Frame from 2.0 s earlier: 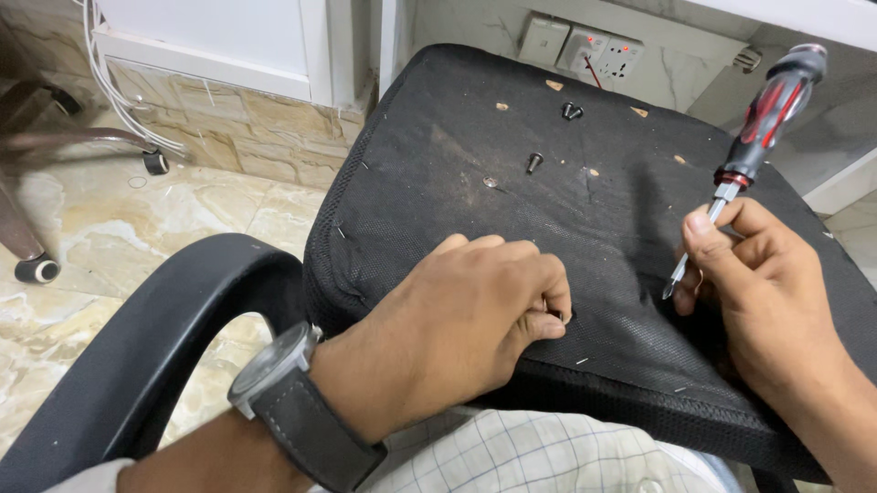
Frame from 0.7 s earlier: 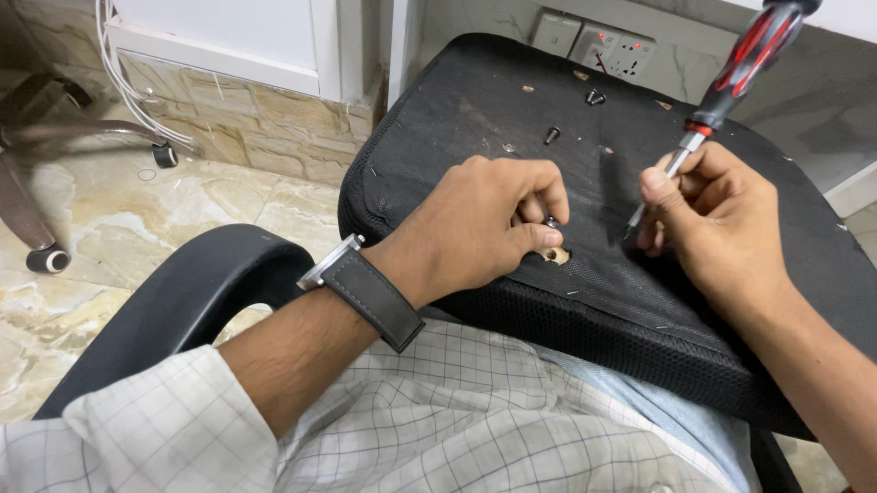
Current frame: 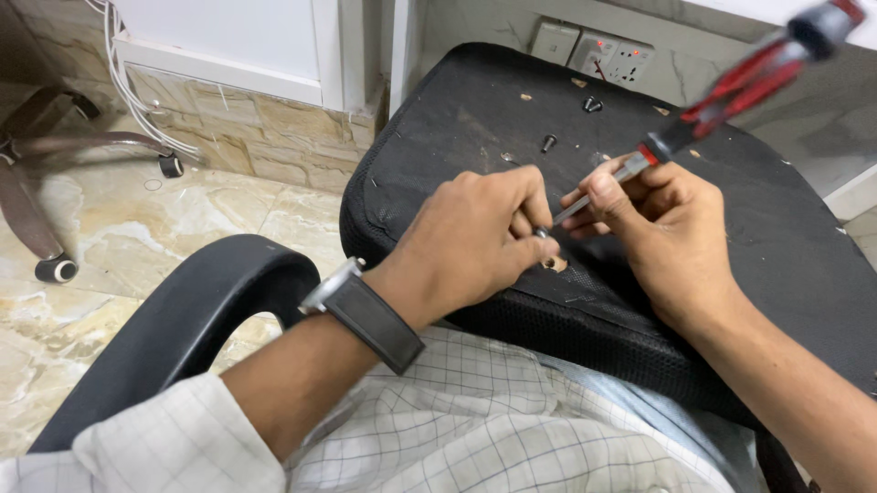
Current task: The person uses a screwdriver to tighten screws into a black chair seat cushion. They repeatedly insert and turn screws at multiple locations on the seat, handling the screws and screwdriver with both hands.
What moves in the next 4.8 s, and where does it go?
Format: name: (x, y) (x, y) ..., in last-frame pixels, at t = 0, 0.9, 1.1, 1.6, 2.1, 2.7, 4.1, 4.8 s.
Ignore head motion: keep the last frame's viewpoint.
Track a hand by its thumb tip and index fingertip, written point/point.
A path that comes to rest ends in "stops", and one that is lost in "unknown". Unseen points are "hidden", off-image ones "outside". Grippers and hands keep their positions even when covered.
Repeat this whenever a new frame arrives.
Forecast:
red and black screwdriver: (685, 130) (693, 133) (690, 135) (688, 133) (685, 134) (699, 132) (696, 128) (708, 132)
small black screw: (543, 234) (540, 245) (541, 250) (556, 259) (562, 261) (547, 254) (564, 245) (559, 232)
left hand: (555, 247)/(535, 226) (561, 268)/(554, 257) (558, 274)/(553, 268) (555, 257)/(563, 253) (538, 282)/(582, 254) (504, 247)/(507, 183) (559, 242)/(553, 237) (556, 249)/(562, 239)
right hand: (597, 178)/(586, 187) (624, 165)/(597, 186) (622, 167)/(598, 185) (622, 165)/(598, 185) (621, 162)/(598, 190) (636, 152)/(612, 183) (634, 161)/(614, 194) (649, 150)/(625, 183)

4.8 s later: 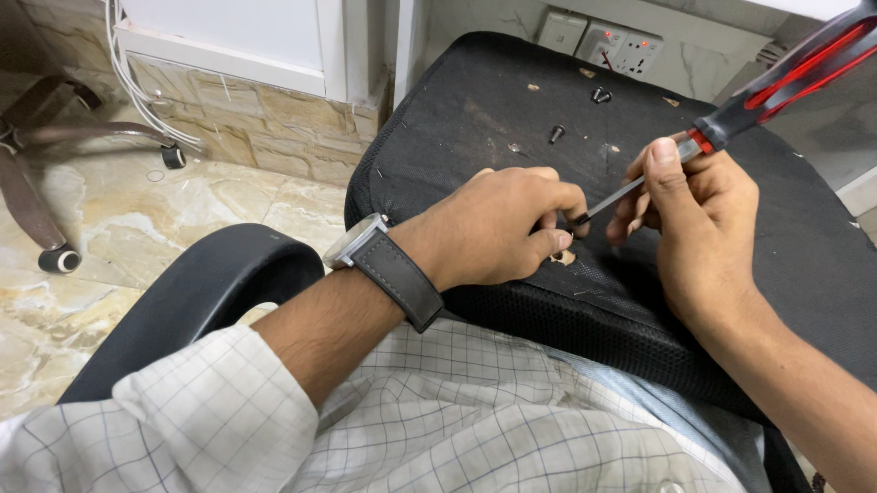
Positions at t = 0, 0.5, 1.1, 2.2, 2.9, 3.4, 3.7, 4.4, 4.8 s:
red and black screwdriver: (722, 125) (722, 125) (725, 125) (720, 125) (718, 130) (723, 129) (721, 134) (708, 132) (690, 132)
small black screw: (567, 226) (547, 209) (547, 216) (563, 217) (565, 228) (564, 239) stops
left hand: (564, 243)/(570, 233) (569, 223)/(571, 207) (563, 240)/(583, 213) (573, 238)/(573, 217) (573, 256)/(556, 242) (577, 266)/(547, 249) (576, 263)/(539, 250) stops
right hand: (661, 143)/(635, 176) (661, 142)/(635, 177) (663, 142)/(638, 172) (659, 146)/(633, 176) (656, 150)/(631, 180) (663, 148)/(634, 179) (659, 154)/(629, 182) (653, 157)/(626, 183) (637, 161)/(614, 189)

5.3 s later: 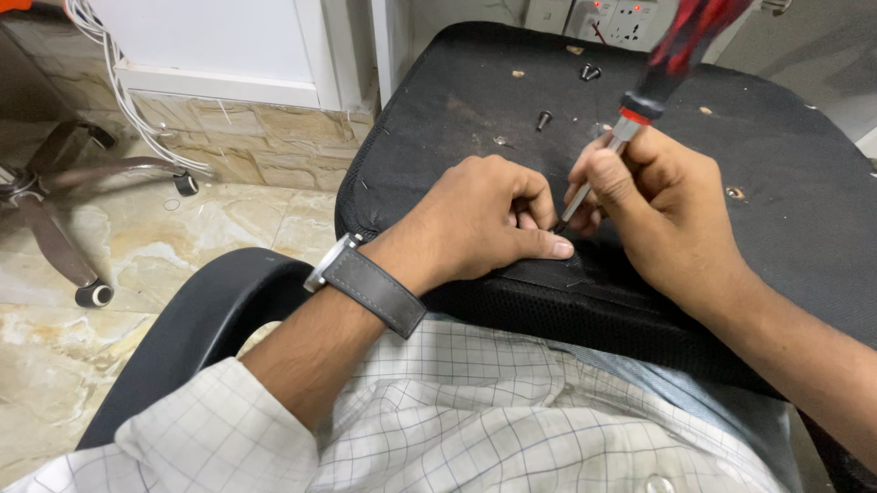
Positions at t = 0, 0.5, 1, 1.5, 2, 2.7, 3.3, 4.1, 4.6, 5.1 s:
red and black screwdriver: (644, 99) (642, 96) (638, 99) (626, 103) (630, 104) (631, 100) (630, 100) (634, 104) (627, 104) (629, 110)
right hand: (595, 155)/(578, 175) (589, 165)/(581, 178) (587, 169)/(576, 175) (581, 175)/(582, 176) (579, 171)/(581, 175) (599, 163)/(576, 159) (592, 164)/(580, 168) (589, 168)/(576, 157) (600, 158)/(570, 159) (611, 160)/(574, 164)

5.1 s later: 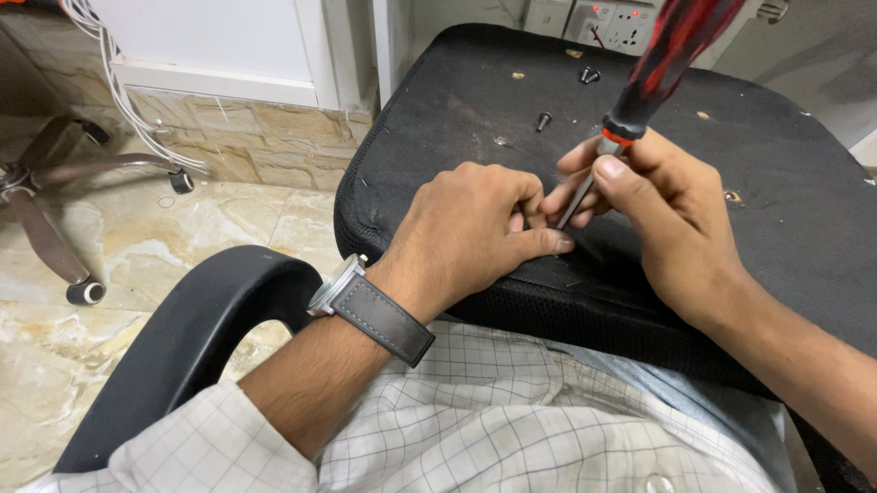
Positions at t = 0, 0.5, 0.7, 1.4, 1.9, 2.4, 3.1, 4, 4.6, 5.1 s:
right hand: (611, 165)/(573, 168) (587, 172)/(580, 171) (582, 173)/(576, 178) (585, 178)/(572, 180) (604, 156)/(572, 175) (581, 178)/(581, 183) (583, 176)/(574, 177) (576, 178)/(577, 183) (586, 176)/(572, 170) (592, 168)/(570, 172)

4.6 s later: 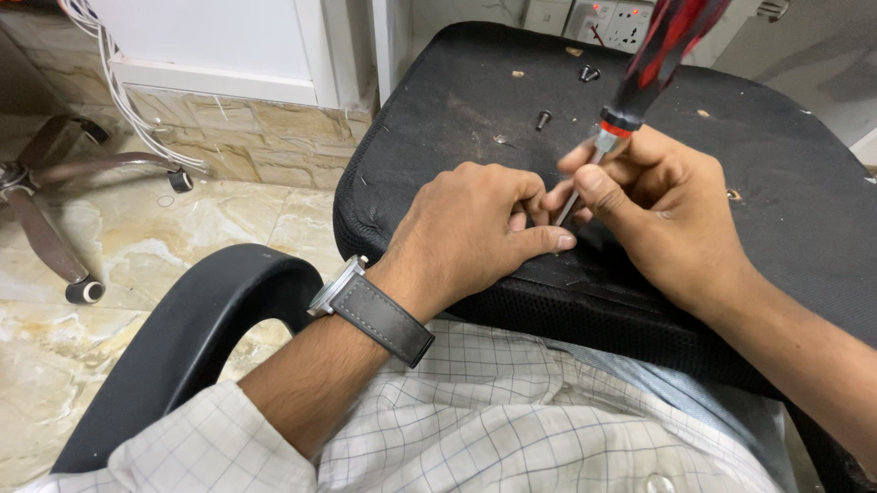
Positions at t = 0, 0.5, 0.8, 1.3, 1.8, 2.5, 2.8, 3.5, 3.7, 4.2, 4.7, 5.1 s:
right hand: (587, 174)/(573, 168) (593, 166)/(571, 171) (585, 172)/(575, 170) (599, 164)/(563, 174) (593, 167)/(571, 175) (609, 158)/(572, 179) (595, 160)/(561, 174) (585, 174)/(560, 175) (582, 175)/(564, 182) (584, 175)/(562, 178) (581, 182)/(561, 178) (585, 184)/(571, 184)

